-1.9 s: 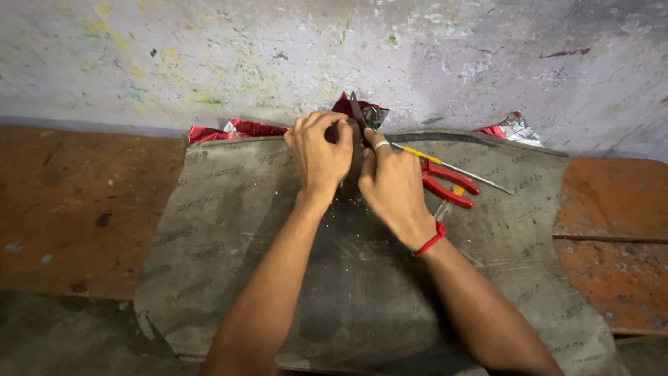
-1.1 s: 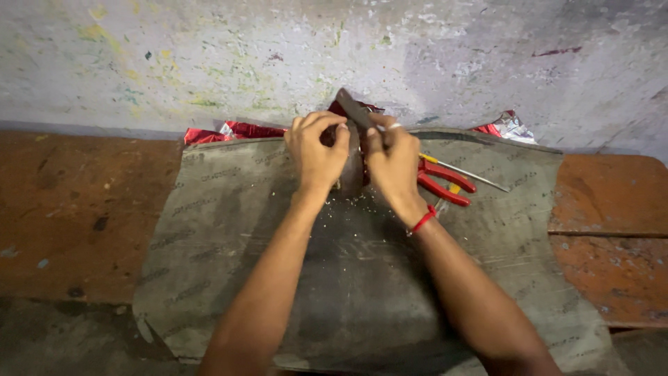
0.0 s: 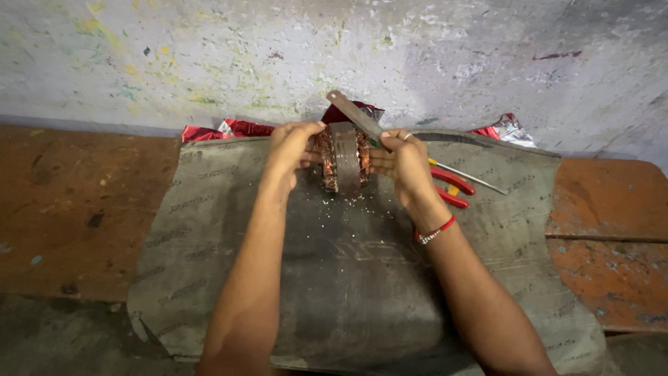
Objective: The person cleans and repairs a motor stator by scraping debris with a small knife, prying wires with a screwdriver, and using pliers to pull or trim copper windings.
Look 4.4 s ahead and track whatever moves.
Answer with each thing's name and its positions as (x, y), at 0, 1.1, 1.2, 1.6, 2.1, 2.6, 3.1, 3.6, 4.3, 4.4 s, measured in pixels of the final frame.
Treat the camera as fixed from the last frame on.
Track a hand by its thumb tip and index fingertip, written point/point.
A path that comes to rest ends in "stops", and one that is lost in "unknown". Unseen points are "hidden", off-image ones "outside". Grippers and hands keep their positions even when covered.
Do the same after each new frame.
flat knife blade with yellow end: (368, 124) (374, 119) (378, 120) (363, 136) (366, 137) (353, 135) stops
left hand: (319, 125)/(316, 129) (320, 130)/(300, 117) (335, 129)/(318, 106) (343, 145)/(342, 122) stops
right hand: (386, 135)/(380, 138) (394, 128)/(390, 130) (395, 127)/(391, 126) (365, 143)/(368, 124) (376, 143)/(377, 130) (358, 146)/(360, 130) (358, 141)/(358, 127) (359, 139)/(360, 125) stops

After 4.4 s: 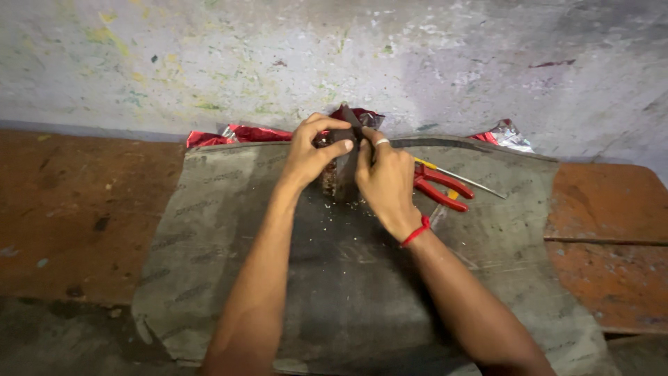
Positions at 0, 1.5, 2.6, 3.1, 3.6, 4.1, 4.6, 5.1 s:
motor stator with copper windings: (341, 167) (340, 162) (318, 162) (320, 163) (341, 169) stops
flat knife blade with yellow end: (359, 136) (431, 191) (429, 222) stops
red-handled pliers: (430, 182) (430, 182) (391, 152) (370, 162) (405, 147) (401, 137) (400, 131) (406, 130)
left hand: (350, 147)/(347, 128) (342, 144)/(341, 125) (302, 127)/(299, 121) (301, 128)/(296, 120) (301, 126)/(308, 122) (305, 125)/(305, 125) (308, 125)/(318, 127) (309, 128)/(315, 129)
right hand: (364, 140)/(365, 130) (453, 149)/(446, 156) (386, 140)/(382, 138) (357, 150)/(356, 157) (400, 130)/(397, 133) (403, 152)/(402, 133) (397, 142)/(405, 123) (397, 139)/(406, 119)

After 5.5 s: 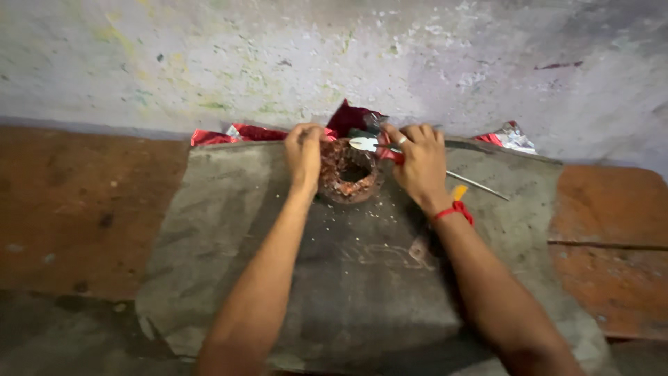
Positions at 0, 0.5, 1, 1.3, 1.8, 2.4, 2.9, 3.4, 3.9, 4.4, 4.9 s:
red-handled pliers: (392, 151) (394, 142) (423, 154) (414, 161) (389, 150) (389, 157) (395, 153) (406, 145) (408, 141) (415, 182) (415, 182)
left hand: (317, 131)/(322, 128) (315, 128)/(319, 126) (315, 134)/(319, 139) (318, 138)/(315, 149) (318, 136)/(316, 146) stops
right hand: (403, 152)/(392, 129) (394, 152)/(390, 131) (424, 132)/(412, 148) (412, 143)/(406, 147) (386, 164)/(389, 136) (397, 163)/(387, 144) (400, 155)/(393, 138) (401, 153)/(400, 144) (407, 148)/(403, 138) (376, 259)/(363, 234) (370, 335)/(348, 300)

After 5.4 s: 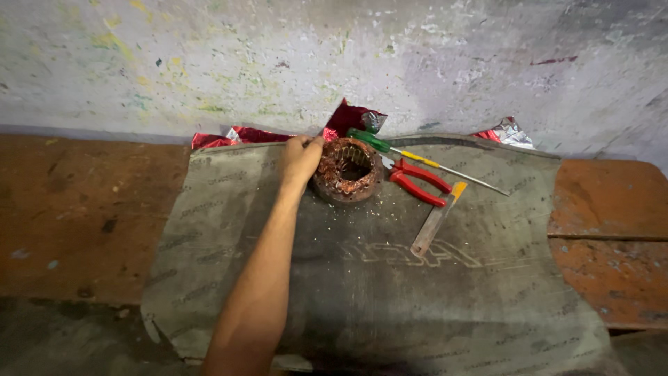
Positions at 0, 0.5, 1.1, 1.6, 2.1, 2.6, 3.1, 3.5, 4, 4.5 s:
red-handled pliers: (415, 179) (415, 179) (414, 178) (414, 178) (388, 148) (397, 127) (397, 131) (392, 141) (393, 146) (401, 152)
left hand: (321, 139)/(317, 144) (320, 139)/(318, 143) (319, 139)/(314, 144) (321, 136)/(313, 144) (323, 127)/(318, 136) (326, 130)/(318, 149) (328, 131)/(318, 155) (328, 132)/(317, 152) (324, 125)/(308, 146) (328, 126)/(325, 130)
right hand: (369, 353)/(355, 314) (359, 314)/(348, 277) (395, 187)/(391, 168) (406, 185)/(402, 173) (389, 168)/(386, 136) (395, 140)/(395, 112) (389, 138)/(389, 113) (395, 143)/(385, 119) (386, 155)/(384, 148) (393, 151)/(395, 154)

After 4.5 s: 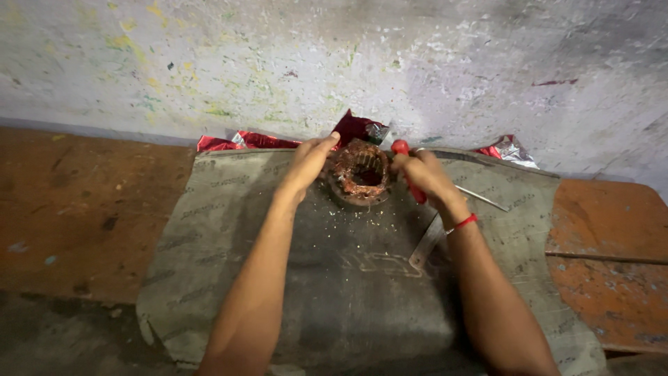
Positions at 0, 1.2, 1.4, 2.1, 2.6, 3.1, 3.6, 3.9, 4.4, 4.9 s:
red-handled pliers: (405, 165) (409, 151) (410, 151) (409, 154) (411, 144) (404, 152) (419, 148) (416, 147) (424, 128) (365, 146)
left hand: (334, 136)/(331, 140) (337, 146)/(332, 153) (333, 149)/(329, 167) (333, 135)/(326, 153) (324, 139)/(323, 153) (330, 141)/(325, 153) (329, 142)/(325, 150) (330, 142)/(325, 151) (331, 139)/(326, 140) (368, 149)/(360, 130)
right hand: (397, 163)/(399, 166) (414, 157)/(408, 131) (415, 156)/(407, 132) (401, 164)/(401, 155) (410, 172)/(409, 145) (419, 158)/(420, 135) (429, 149)/(432, 132) (429, 149)/(430, 129) (409, 155)/(421, 123) (368, 172)/(378, 134)

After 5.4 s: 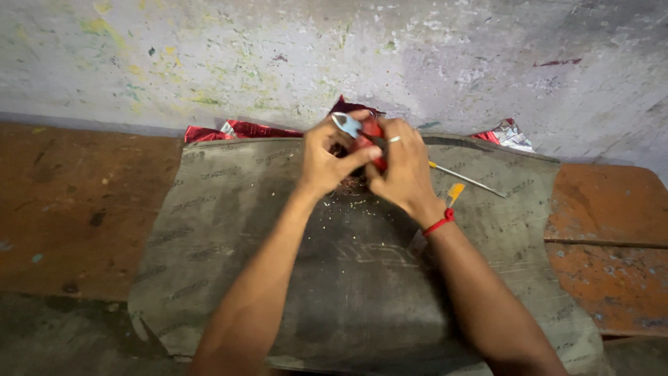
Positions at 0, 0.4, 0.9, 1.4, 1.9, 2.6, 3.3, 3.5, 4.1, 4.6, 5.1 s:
motor stator with copper windings: (351, 165) (351, 165) (354, 160) (350, 151) (349, 155) (349, 156) (351, 155) (347, 155) (323, 151) stops
red-handled pliers: (366, 137) (422, 126) (402, 143) (400, 148) (419, 205) stops
long green-handled screwdriver: (429, 163) (429, 163) (429, 163) (429, 163) (425, 164) (429, 125) (467, 152) (420, 177) (440, 153) (450, 143) (439, 148)
left hand: (376, 152)/(367, 117) (314, 106)/(316, 120) (335, 125)/(326, 134) (341, 127)/(332, 119) (343, 131)/(334, 121) (345, 133)/(336, 126) (351, 129)/(344, 121) (341, 127)/(336, 120) (321, 121)/(308, 115) (327, 120)/(312, 113) (334, 121)/(315, 114)
right hand: (372, 157)/(376, 122) (403, 131)/(408, 122) (389, 145)/(393, 146) (390, 147)/(390, 140) (427, 156)/(424, 149) (437, 128)/(439, 128) (446, 144)/(435, 158) (401, 140)/(391, 160) (396, 129)/(388, 147) (413, 118)/(408, 147) (402, 123)/(401, 152)

